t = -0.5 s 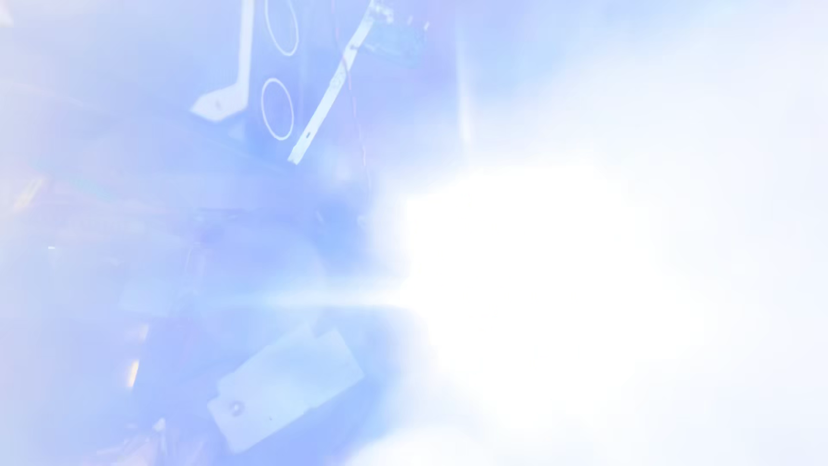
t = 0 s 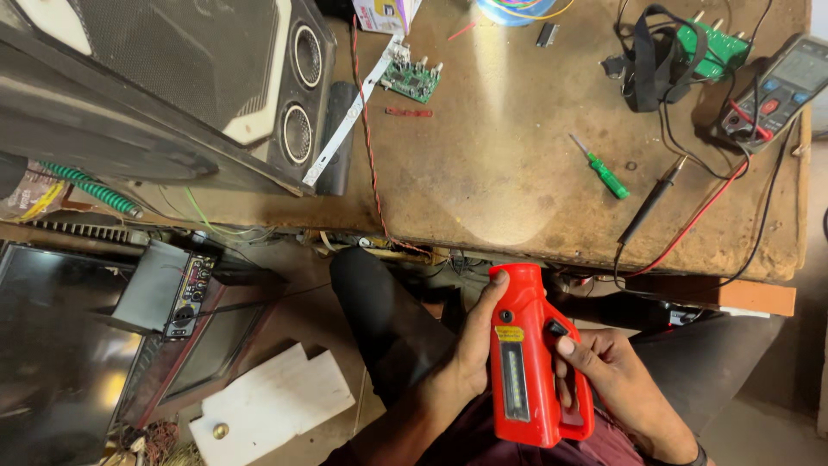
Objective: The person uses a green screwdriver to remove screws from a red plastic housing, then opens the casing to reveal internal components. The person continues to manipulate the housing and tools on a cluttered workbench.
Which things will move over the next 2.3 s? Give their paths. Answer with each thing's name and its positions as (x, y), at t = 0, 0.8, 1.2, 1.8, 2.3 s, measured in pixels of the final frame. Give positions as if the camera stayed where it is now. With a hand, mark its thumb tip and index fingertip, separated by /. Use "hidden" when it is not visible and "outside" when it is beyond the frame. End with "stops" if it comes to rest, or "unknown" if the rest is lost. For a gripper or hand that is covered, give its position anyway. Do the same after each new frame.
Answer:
red plastic flashlight: (530, 356) (515, 368) (514, 355) (516, 369) (436, 213)
left hand: (497, 278)/(534, 294) (480, 302)/(511, 320) (481, 301)/(499, 307) (477, 314)/(519, 326) (394, 223)/(402, 192)
right hand: (562, 339)/(559, 373) (539, 337)/(534, 355) (534, 330)/(531, 355) (537, 336)/(543, 372) (594, 187)/(601, 176)

